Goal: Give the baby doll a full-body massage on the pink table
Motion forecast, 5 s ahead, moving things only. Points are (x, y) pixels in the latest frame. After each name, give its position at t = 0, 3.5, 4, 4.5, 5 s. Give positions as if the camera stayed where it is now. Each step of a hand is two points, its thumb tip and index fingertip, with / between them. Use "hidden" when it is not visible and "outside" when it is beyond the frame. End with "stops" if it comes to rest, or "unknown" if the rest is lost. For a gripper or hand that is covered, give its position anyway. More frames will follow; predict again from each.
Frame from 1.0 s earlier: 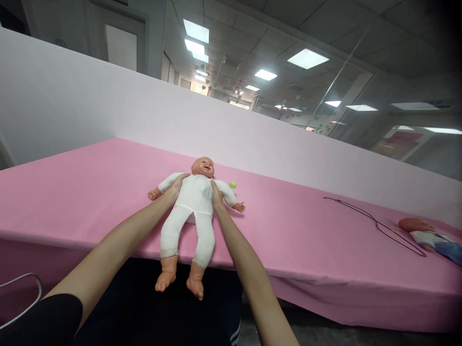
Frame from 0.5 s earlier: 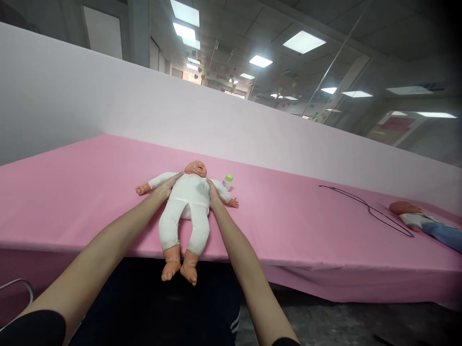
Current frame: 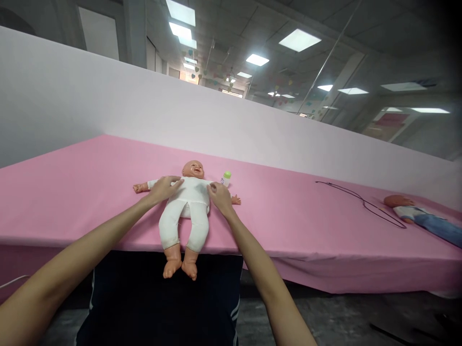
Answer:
left hand: (185, 182)/(184, 184) (198, 163)/(192, 171) (195, 163)/(189, 172) (192, 163)/(188, 172) (198, 175)/(198, 168)

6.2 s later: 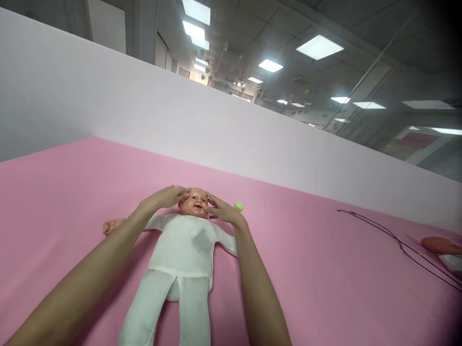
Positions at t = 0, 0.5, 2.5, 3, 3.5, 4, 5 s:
left hand: (189, 196)/(183, 203) (187, 217)/(180, 206) (148, 202)/(149, 211) (165, 221)/(166, 220) (164, 227)/(166, 227) (144, 202)/(147, 213) (140, 200)/(139, 217)
right hand: (202, 208)/(203, 191) (204, 223)/(202, 222) (231, 225)/(228, 222) (206, 251)/(205, 237) (211, 253)/(209, 241) (225, 230)/(222, 222) (226, 229)/(223, 220)

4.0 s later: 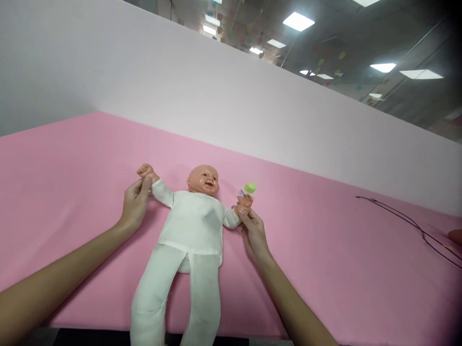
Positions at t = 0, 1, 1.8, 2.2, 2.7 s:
left hand: (152, 179)/(156, 190) (148, 176)/(148, 193) (161, 185)/(158, 198) (177, 207)/(178, 204) (157, 184)/(153, 172)
right hand: (238, 210)/(235, 202) (239, 210)/(236, 200) (230, 222)/(228, 207) (218, 238)/(215, 223) (244, 208)/(242, 200)

